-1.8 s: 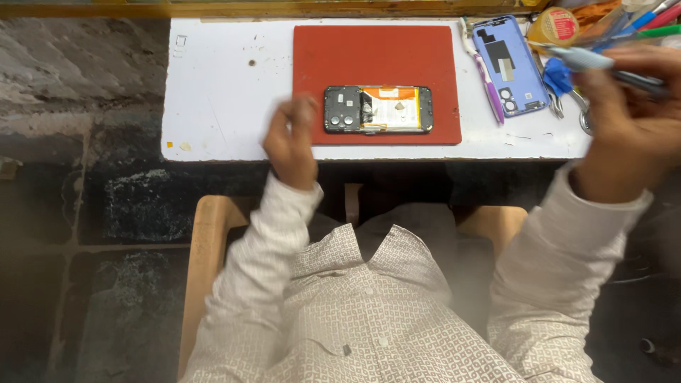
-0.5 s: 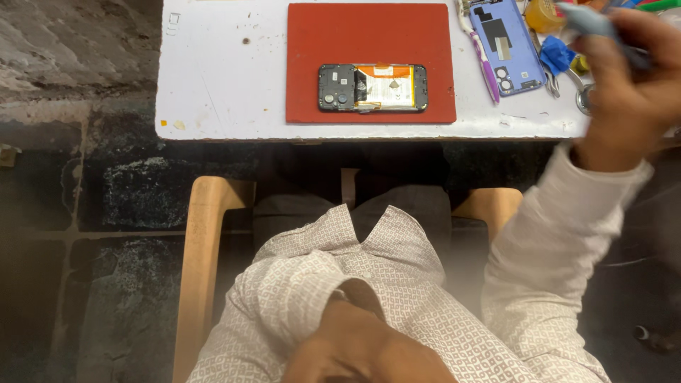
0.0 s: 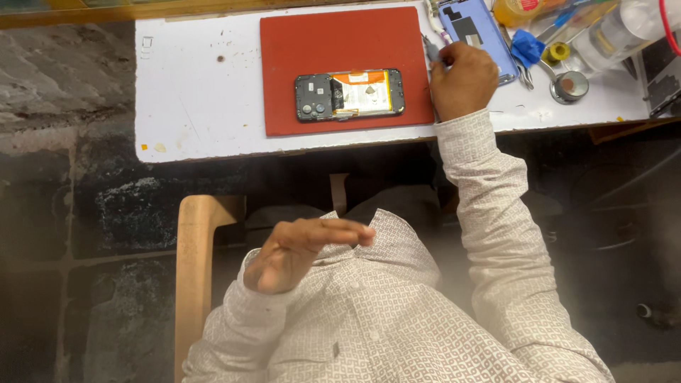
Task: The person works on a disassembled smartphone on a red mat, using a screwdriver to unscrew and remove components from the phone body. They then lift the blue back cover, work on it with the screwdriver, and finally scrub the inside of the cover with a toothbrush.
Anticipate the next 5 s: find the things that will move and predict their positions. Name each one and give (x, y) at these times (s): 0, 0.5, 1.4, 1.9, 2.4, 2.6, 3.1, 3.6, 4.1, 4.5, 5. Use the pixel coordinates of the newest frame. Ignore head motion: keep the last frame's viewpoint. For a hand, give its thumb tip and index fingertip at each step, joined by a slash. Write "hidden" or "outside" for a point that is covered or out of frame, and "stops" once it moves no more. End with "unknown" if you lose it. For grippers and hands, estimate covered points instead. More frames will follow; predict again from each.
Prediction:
blue phone back cover: (478, 34) (478, 34) (478, 34) (478, 34) (479, 37) (498, 18) (541, 23) (358, 177) (328, 181) (300, 160) (367, 100)
gray precision screwdriver: (432, 52) (439, 60) (439, 60) (439, 60) (439, 60) (439, 60) (439, 60) (439, 60) (439, 60) (439, 58) (469, 31)
small silvery rectangular strip: (472, 40) (471, 43) (516, 31) (519, 91) stops
left hand: (266, 271)/(349, 241) (313, 166)/(348, 161) (344, 201)/(336, 202) (341, 178)/(334, 178) (332, 174)/(331, 169) (329, 172)/(328, 166) (316, 163)/(312, 161) (356, 206)/(337, 137) (348, 206)/(323, 130) (278, 150)/(327, 107) (327, 69)/(383, 42)
right hand: (436, 59)/(443, 55) (466, 44)/(478, 30) (521, 33)/(523, 17) (525, 97)/(529, 82) (497, 86)/(501, 79) (522, 59)/(526, 56) (621, 61)/(618, 62) (414, 133)/(405, 127) (387, 167)/(381, 145) (434, 70)/(447, 55) (467, 40)/(473, 34)

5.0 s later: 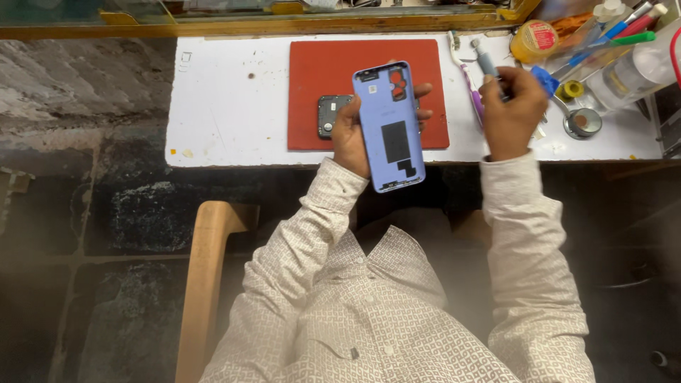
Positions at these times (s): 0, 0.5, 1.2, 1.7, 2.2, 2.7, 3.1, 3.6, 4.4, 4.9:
blue phone back cover: (389, 127) (408, 136) (414, 135) (409, 137) (409, 138) (414, 140) stops
gray precision screwdriver: (488, 67) (489, 85) (462, 116) (425, 119) (417, 122) (428, 114) (431, 111) (430, 112) (432, 110) (438, 106)
left hand: (352, 94)/(405, 73) (369, 86)/(419, 70) (375, 86)/(424, 70) (377, 91)/(419, 71) (368, 87)/(419, 74) stops
right hand: (486, 75)/(491, 71) (510, 82)/(496, 88) (477, 114)/(465, 107) (418, 117)/(429, 110) (402, 122)/(408, 103) (414, 114)/(414, 93) (415, 109)/(418, 91) (415, 110)/(418, 94) (416, 108)/(418, 90) (421, 103)/(422, 85)

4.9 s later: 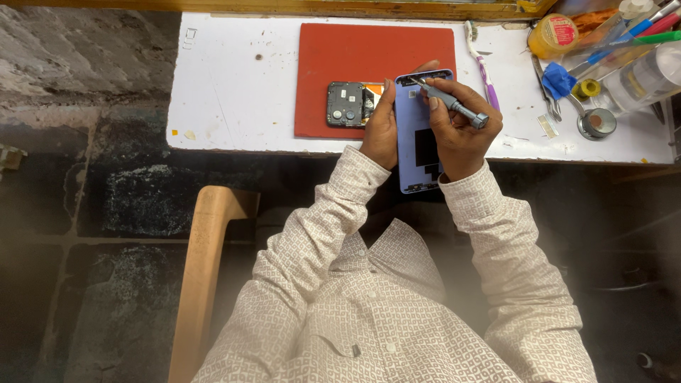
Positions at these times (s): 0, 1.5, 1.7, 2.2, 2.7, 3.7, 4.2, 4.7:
gray precision screwdriver: (449, 101) (446, 103) (446, 103) (446, 102) (449, 103) (465, 95) stops
right hand: (432, 97)/(434, 79) (428, 98)/(431, 81) (428, 99)/(431, 81) (429, 99)/(432, 81) (432, 98)/(435, 81) (449, 91)/(455, 73) stops

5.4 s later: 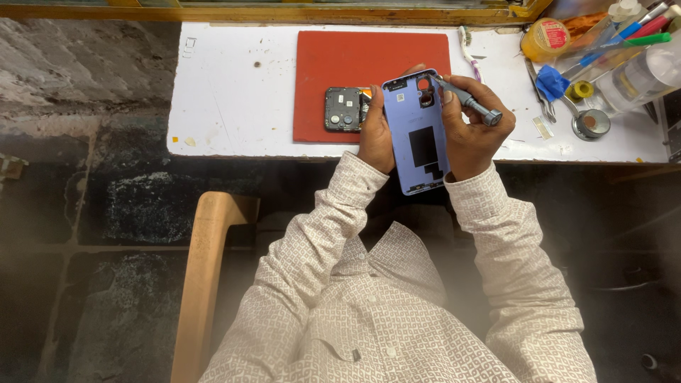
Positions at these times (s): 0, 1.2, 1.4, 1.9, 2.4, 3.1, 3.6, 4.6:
blue phone back cover: (416, 132) (391, 120) (376, 111) (386, 115) (419, 147) (416, 173) (418, 170) (411, 154)
gray precision screwdriver: (466, 98) (514, 104) (481, 88) (475, 94) (505, 93) (468, 104) (464, 102) (452, 112)
left hand: (371, 85)/(421, 74) (324, 94)/(370, 59) (304, 96)/(346, 55) (291, 106)/(344, 59) (338, 110)/(415, 112) (423, 126)/(443, 130) (422, 121)/(440, 115) (383, 96)/(426, 90)
right hand: (448, 93)/(453, 77) (534, 65)/(508, 94) (468, 86)/(459, 110) (449, 105)/(450, 115) (474, 110)/(478, 111) (438, 116)/(435, 107) (437, 109)/(431, 100) (434, 111)/(437, 95)

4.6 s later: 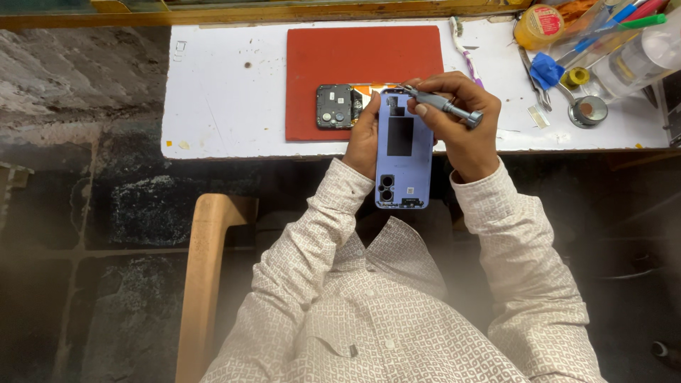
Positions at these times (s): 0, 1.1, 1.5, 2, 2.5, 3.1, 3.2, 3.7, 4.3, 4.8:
blue phone back cover: (404, 149) (409, 154) (409, 154) (409, 155) (409, 154) (406, 149) (405, 149) (405, 150) (398, 162) (385, 195)
gray precision screwdriver: (441, 104) (437, 106) (444, 102) (449, 101) (448, 102) (451, 90) (452, 90) (449, 91) (519, 63) (511, 74)
left hand: (374, 92)/(416, 84) (382, 94)/(418, 101) (381, 96)/(419, 92) (380, 97)/(421, 89) (380, 98)/(421, 89) (369, 93)/(417, 79) (369, 93)/(416, 81) (369, 94)/(417, 82) (367, 104)/(419, 97) (361, 135)/(413, 144)
right hand: (422, 104)/(425, 88) (413, 106)/(418, 92) (422, 104)/(424, 91) (427, 104)/(431, 91) (428, 104)/(429, 90) (435, 95)/(442, 79) (433, 96)/(439, 82) (432, 98)/(435, 84) (490, 60)/(514, 49) (465, 80)/(483, 67)

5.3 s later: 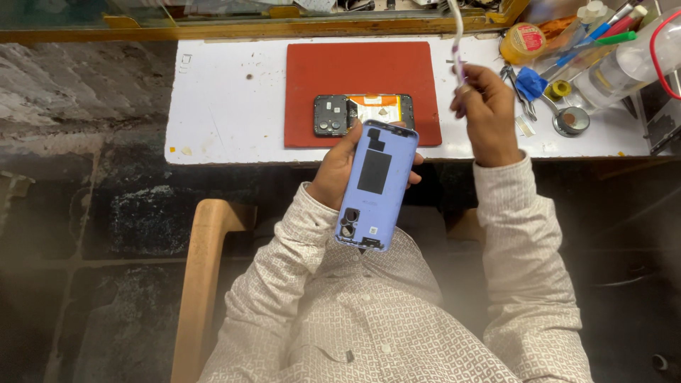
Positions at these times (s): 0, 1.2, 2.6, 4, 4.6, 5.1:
blue phone back cover: (377, 186) (328, 114) (361, 157) (351, 152) (331, 141) (290, 130)
purple and white toothbrush: (459, 59) (420, 126) (377, 144) (355, 164) (345, 191) (360, 209)
left hand: (356, 120)/(409, 135) (238, 139)/(258, 53) (278, 139)/(329, 76) (273, 140)/(329, 75) (240, 137)/(295, 64) (195, 131)/(243, 54)
right hand: (456, 90)/(453, 74) (426, 127)/(419, 99) (424, 157)/(409, 127) (403, 177)/(382, 150) (391, 201)/(372, 180) (426, 213)/(392, 196)

